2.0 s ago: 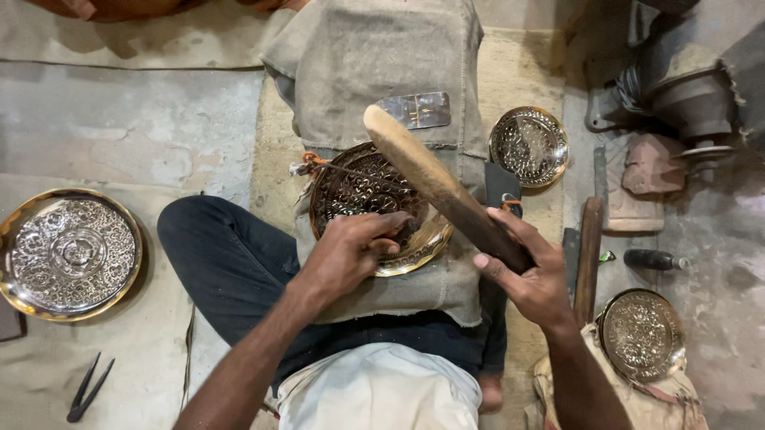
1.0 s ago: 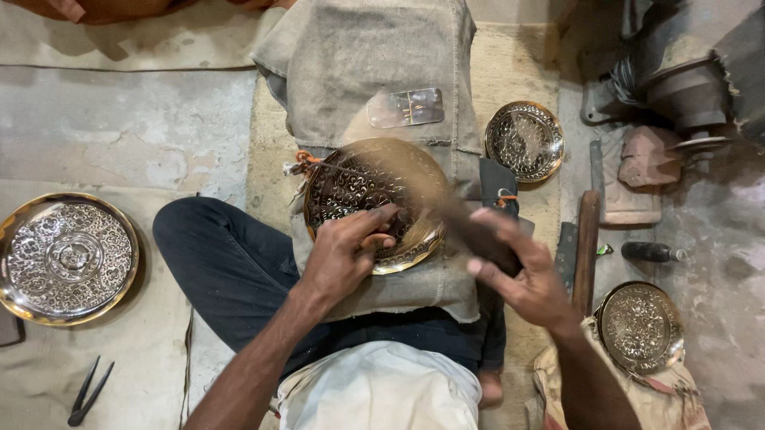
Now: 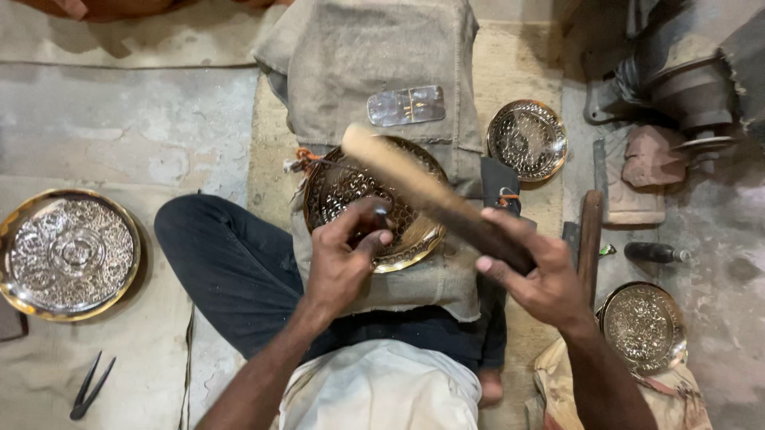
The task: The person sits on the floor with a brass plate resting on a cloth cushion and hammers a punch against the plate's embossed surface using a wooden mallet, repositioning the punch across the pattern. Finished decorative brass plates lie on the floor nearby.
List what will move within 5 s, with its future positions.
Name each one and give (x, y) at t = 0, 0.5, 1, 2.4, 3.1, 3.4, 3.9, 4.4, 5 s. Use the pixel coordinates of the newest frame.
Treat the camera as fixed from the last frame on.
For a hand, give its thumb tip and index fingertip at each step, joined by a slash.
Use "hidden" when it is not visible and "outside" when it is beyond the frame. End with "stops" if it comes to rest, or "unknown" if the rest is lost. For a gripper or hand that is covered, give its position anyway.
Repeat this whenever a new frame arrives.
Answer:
flat wooden mallet stick: (440, 201) (395, 174) (377, 192) (410, 209) (453, 155) (423, 190) (445, 177) (428, 207) (426, 208)
small metal punch: (379, 217) (371, 224) (372, 225) (379, 234) (392, 222) (389, 218) (396, 219) (390, 226) (388, 225)
right hand: (477, 265)/(484, 212) (470, 231)/(462, 174) (450, 237)/(427, 189) (471, 242)/(453, 194) (472, 211)/(480, 189) (488, 212)/(487, 204) (500, 233)/(485, 195) (506, 236)/(492, 211) (503, 240)/(493, 204)

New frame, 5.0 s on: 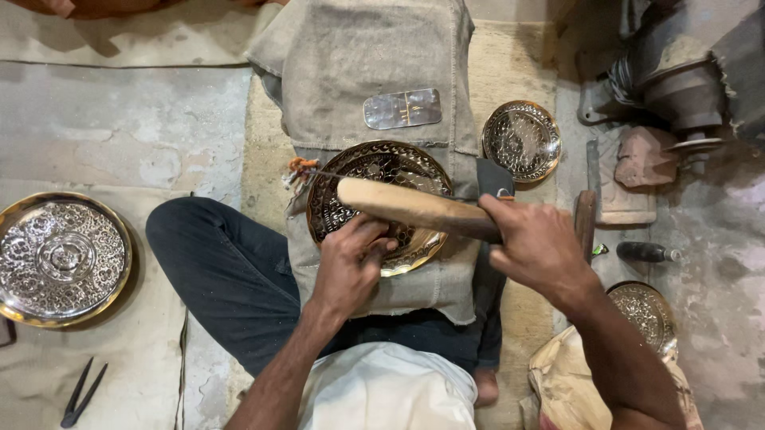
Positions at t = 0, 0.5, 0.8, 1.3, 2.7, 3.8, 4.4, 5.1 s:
flat wooden mallet stick: (422, 209) (427, 197) (431, 169) (422, 169) (425, 204) (474, 198) (465, 196) (432, 223)
small metal punch: (384, 227) (387, 218) (384, 219) (386, 217) (388, 218) (399, 212) stops
left hand: (381, 241)/(395, 218) (379, 236)/(386, 218) (376, 238)/(387, 210) (385, 233)/(387, 218) (377, 236)/(390, 207) (389, 230)/(398, 204) (386, 225)/(395, 199) (382, 226)/(395, 205)
right hand: (498, 241)/(489, 205) (502, 235)/(493, 213) (477, 248)/(484, 192) (471, 245)/(480, 186) (471, 255)/(474, 204) (469, 275)/(476, 254) (466, 284)/(479, 261) (463, 286)/(486, 248)

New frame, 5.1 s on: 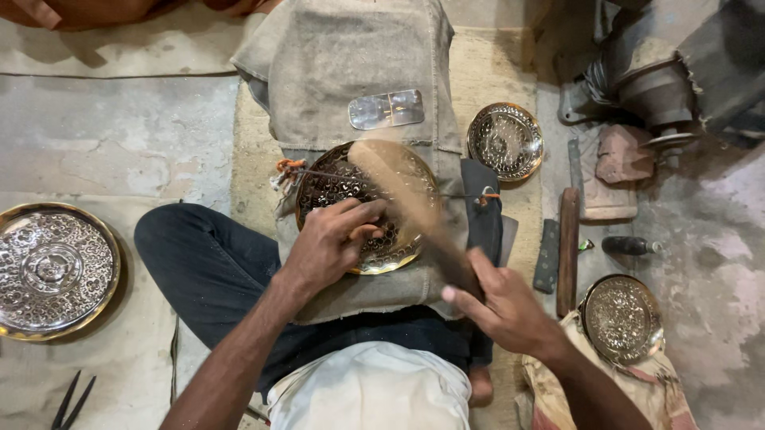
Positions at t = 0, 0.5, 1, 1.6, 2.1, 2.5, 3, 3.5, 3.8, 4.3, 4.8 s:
flat wooden mallet stick: (421, 222) (436, 209) (451, 216) (487, 196) (463, 223) (480, 235) (456, 230) (472, 233) (420, 229) (448, 241) (522, 237)
small metal punch: (386, 211) (389, 213) (389, 213) (387, 208) (382, 203) (395, 209) (401, 211) (403, 213) (403, 212) (403, 211) (406, 205)
left hand: (372, 227)/(385, 206) (361, 231)/(381, 206) (364, 227)/(383, 205) (373, 222)/(381, 197) (377, 217)/(390, 199) (379, 226)/(395, 198) (367, 223)/(402, 201) (364, 227)/(399, 200) (358, 226)/(399, 201) (371, 226)/(399, 207) (383, 221)/(404, 193)
right hand: (454, 283)/(475, 245) (446, 291)/(456, 266) (447, 290)/(456, 272) (455, 283)/(464, 261) (453, 304)/(459, 279) (458, 301)/(456, 283) (445, 293)/(461, 264) (439, 297)/(457, 275) (425, 295)/(450, 282) (440, 295)/(452, 269) (446, 287)/(467, 266)

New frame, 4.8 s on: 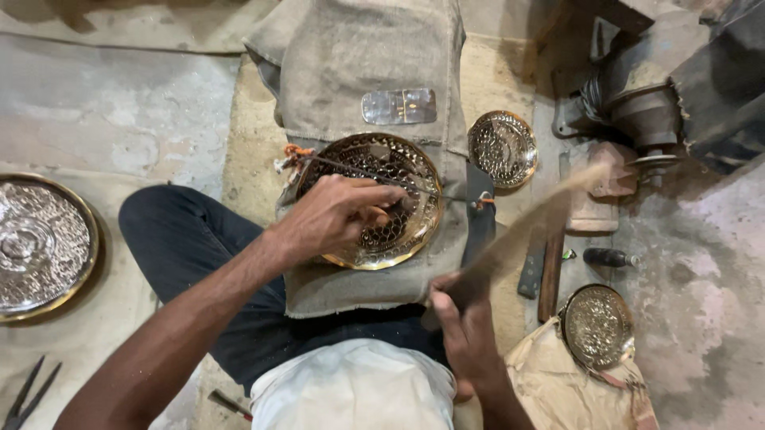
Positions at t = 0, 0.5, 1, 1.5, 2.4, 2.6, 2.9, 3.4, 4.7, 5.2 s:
flat wooden mallet stick: (516, 242) (440, 230) (503, 181) (439, 139) (384, 185) (385, 182) (388, 192) (428, 162) (354, 159) (373, 136)
small metal punch: (404, 203) (400, 202) (353, 202) (352, 203) (347, 214) (347, 215) (346, 219) (367, 201) (348, 215) (353, 214)
left hand: (380, 218)/(403, 191) (387, 220)/(403, 196) (352, 213)/(363, 191) (362, 219)/(361, 201) (359, 216)/(368, 199) (360, 217)/(370, 201) (360, 216)/(368, 208) (358, 219)/(374, 195) (362, 228)/(361, 214) (353, 238)/(363, 210)
right hand: (439, 287)/(460, 268) (446, 304)/(455, 288) (476, 211)/(486, 200) (458, 182)/(454, 165) (454, 197)/(451, 179) (454, 197)/(448, 176) (458, 199)/(453, 173) (470, 202)/(461, 186) (450, 185)/(440, 168) (444, 189)/(437, 174)

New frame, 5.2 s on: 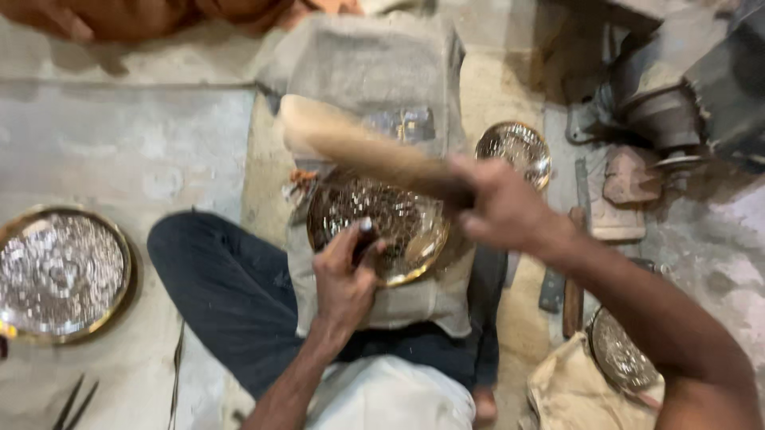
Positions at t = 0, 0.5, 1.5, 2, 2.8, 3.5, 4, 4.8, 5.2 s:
flat wooden mallet stick: (380, 155) (376, 178) (386, 211) (391, 202) (423, 185) (353, 223) (369, 217) (360, 218) (347, 194)
small metal punch: (365, 232) (365, 232) (359, 244) (357, 240) (331, 237) (339, 257) (342, 253) (345, 255) (349, 245)
left hand: (366, 255)/(374, 227) (374, 247)/(379, 233) (361, 253)/(376, 225) (359, 246)/(369, 215) (353, 240)/(344, 227) (358, 253)/(356, 242) (361, 251)/(357, 239) (363, 253)/(361, 241) (363, 256)/(363, 240)
right hand: (452, 203)/(444, 189) (459, 209)/(450, 197) (471, 220)/(468, 201) (471, 213)/(473, 192) (432, 252)/(449, 227) (414, 252)/(389, 198) (423, 260)/(398, 208) (417, 258)/(397, 198) (419, 249)/(397, 189)

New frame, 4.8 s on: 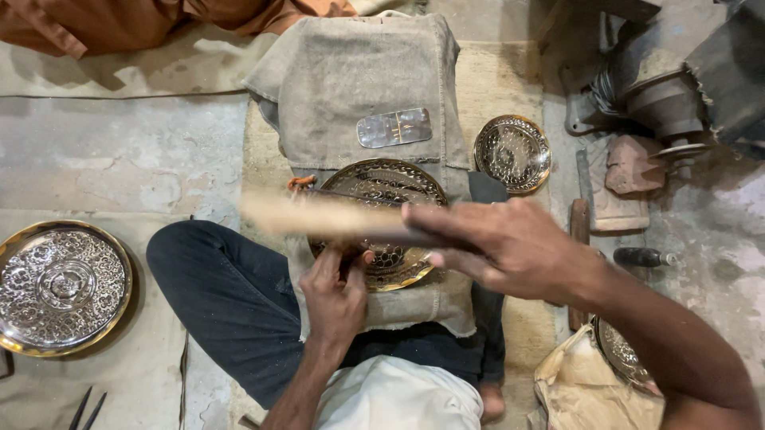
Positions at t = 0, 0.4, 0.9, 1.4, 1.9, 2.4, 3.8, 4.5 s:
flat wooden mallet stick: (359, 222) (345, 199) (367, 198) (471, 285) (447, 290) (443, 264) (481, 251) (430, 235)
small metal punch: (347, 258) (350, 248) (336, 246) (410, 246) (416, 252) (409, 236) (405, 235) (389, 234)
left hand: (364, 255)/(361, 243) (364, 258)/(364, 242) (349, 234)/(347, 216) (386, 264)/(419, 249) (379, 261)/(419, 251) (386, 257)/(412, 228) (388, 250)/(404, 223) (382, 249)/(395, 224)
right hand: (418, 261)/(395, 201) (419, 252)/(395, 192) (449, 251)/(439, 192) (462, 330)/(458, 323) (439, 344)/(450, 320) (453, 319)/(456, 302) (484, 307)/(484, 291) (462, 293)/(471, 275)

